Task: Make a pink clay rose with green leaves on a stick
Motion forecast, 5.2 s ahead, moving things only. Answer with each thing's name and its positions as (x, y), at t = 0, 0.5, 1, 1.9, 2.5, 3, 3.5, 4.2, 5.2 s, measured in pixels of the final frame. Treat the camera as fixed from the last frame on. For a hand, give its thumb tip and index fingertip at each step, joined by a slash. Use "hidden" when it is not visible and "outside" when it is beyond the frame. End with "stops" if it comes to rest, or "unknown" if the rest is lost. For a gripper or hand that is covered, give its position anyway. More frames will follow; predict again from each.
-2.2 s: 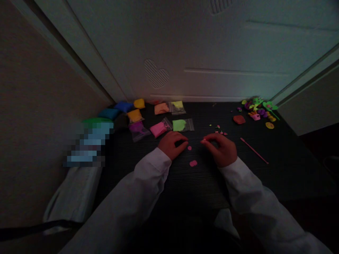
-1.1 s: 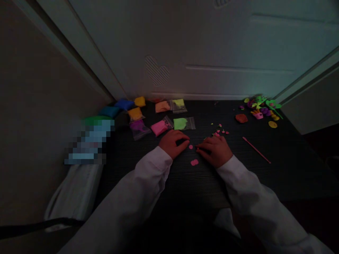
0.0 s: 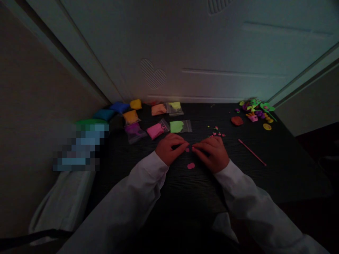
small flat pink clay petal: (187, 150) (187, 150) (187, 150) (187, 150) (186, 150) hidden hidden hidden (192, 145)
tiny pink clay ball: (193, 147) (191, 147) (184, 138) (180, 138) hidden hidden hidden hidden hidden
left hand: (187, 146)/(189, 146) (190, 149)/(191, 148) (183, 138)/(184, 134) (180, 133)/(181, 136) (181, 134)/(181, 136) (181, 133)/(182, 136) (181, 134)/(182, 136) (181, 133)/(182, 137) (180, 142)/(182, 140)
right hand: (195, 151)/(193, 147) (194, 151)/(192, 147) (199, 145)/(197, 144) (190, 150)/(190, 150) (188, 152)/(188, 151) (188, 151)/(190, 151) (188, 152)/(189, 151) (188, 152)/(189, 151) (193, 146)/(192, 145)

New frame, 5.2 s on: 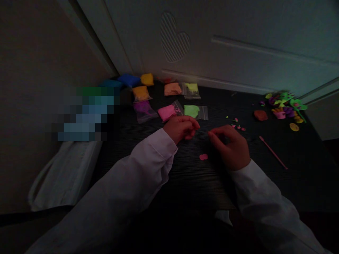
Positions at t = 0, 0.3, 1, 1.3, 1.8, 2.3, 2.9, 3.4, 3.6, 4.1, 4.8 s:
small flat pink clay petal: (209, 133) (211, 133) (208, 133) (209, 132) (206, 133) (207, 133) (209, 133) (209, 133) (210, 133) (209, 155) (209, 155)
left hand: (195, 129)/(198, 127) (204, 130)/(206, 131) (209, 135)/(206, 136) (209, 133)/(206, 135) (208, 128)/(205, 136) (209, 131)/(206, 134) (210, 135)/(206, 135) (210, 137)/(207, 136) (210, 136)/(207, 134) (203, 126)/(203, 128) (204, 126)/(203, 129)
right hand: (211, 136)/(209, 135) (217, 133)/(214, 133) (211, 135)/(209, 133) (212, 134)/(211, 133) (210, 140)/(210, 137) (211, 142)/(209, 136) (211, 136)/(210, 136) (214, 135)/(212, 135) (214, 136)/(213, 136) (215, 155)/(214, 156) (213, 155)/(213, 155)

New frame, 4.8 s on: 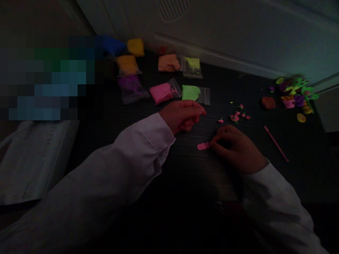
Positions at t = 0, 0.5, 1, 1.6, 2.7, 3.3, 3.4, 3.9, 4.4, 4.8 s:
tiny pink clay ball: (204, 114) (204, 114) (205, 114) (205, 114) hidden (205, 126) (208, 125) hidden hidden hidden
left hand: (206, 110)/(204, 114) (205, 111)/(205, 114) (206, 111)/(205, 114) (204, 110)/(205, 114) (188, 89)/(203, 100) (183, 88)/(189, 92) (186, 92)/(189, 94) (185, 121)/(183, 121) (166, 143)/(166, 140) (166, 144)/(166, 139)
right hand: (213, 145)/(212, 145) (213, 145)/(213, 144) (214, 147)/(210, 144) (211, 149)/(206, 146) (196, 122)/(193, 118) (207, 126)/(209, 127) (211, 126)/(212, 125) (225, 158)/(222, 153) (215, 162)/(217, 147) (219, 170)/(218, 152)

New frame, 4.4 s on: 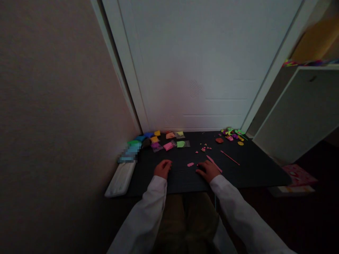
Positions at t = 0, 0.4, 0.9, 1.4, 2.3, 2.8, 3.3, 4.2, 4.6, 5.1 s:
left hand: (172, 162)/(172, 163) (172, 163)/(172, 164) (181, 154)/(180, 156) (184, 153)/(185, 155) (185, 153)/(186, 155) (185, 153)/(186, 155) (185, 152)/(186, 155) (183, 149)/(186, 147) (183, 149)/(186, 147) (185, 151)/(184, 147)
right hand: (198, 171)/(198, 165) (199, 173)/(198, 166) (198, 174)/(196, 165) (200, 175)/(198, 164) (202, 174)/(200, 165) (200, 174)/(199, 167) (201, 175)/(200, 165) (192, 149)/(191, 148) (190, 152)/(188, 150) (190, 154)/(185, 149)

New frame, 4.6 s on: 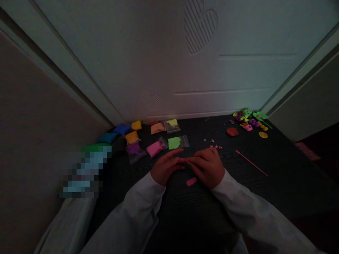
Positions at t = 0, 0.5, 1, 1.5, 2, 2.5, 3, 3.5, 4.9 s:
left hand: (179, 158)/(183, 150) (182, 162)/(180, 150) (182, 160)/(178, 149) (186, 160)/(183, 150) (188, 158)/(185, 149) (186, 158)/(184, 149) (187, 159)/(185, 150) (183, 155)/(187, 149) (189, 162)/(190, 159)
right hand: (191, 164)/(187, 160) (192, 168)/(183, 159) (194, 162)/(188, 155) (190, 162)/(188, 155) (194, 158)/(191, 152) (193, 158)/(190, 153) (190, 162)/(188, 154) (192, 159)/(190, 152) (192, 160)/(191, 158)

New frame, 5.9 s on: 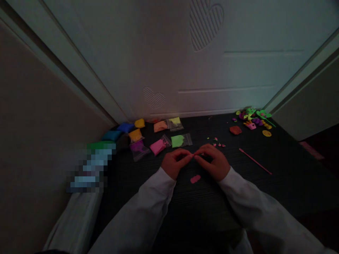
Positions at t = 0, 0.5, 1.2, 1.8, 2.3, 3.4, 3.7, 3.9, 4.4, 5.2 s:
tiny pink clay ball: (193, 155) (194, 156) (192, 164) (192, 163) (192, 163) (191, 162) (191, 161) (191, 161) (190, 161) hidden
left hand: (192, 157)/(192, 156) (193, 158)/(193, 157) (183, 148)/(185, 149) (186, 161)/(192, 161) (188, 165)/(192, 164) (186, 163)/(192, 160) (183, 157)/(188, 157) stops
right hand: (197, 158)/(194, 155) (197, 158)/(194, 157) (195, 164)/(195, 163) (203, 170)/(194, 162) (200, 171)/(193, 163) (200, 170)/(192, 162) (197, 174)/(190, 162) stops

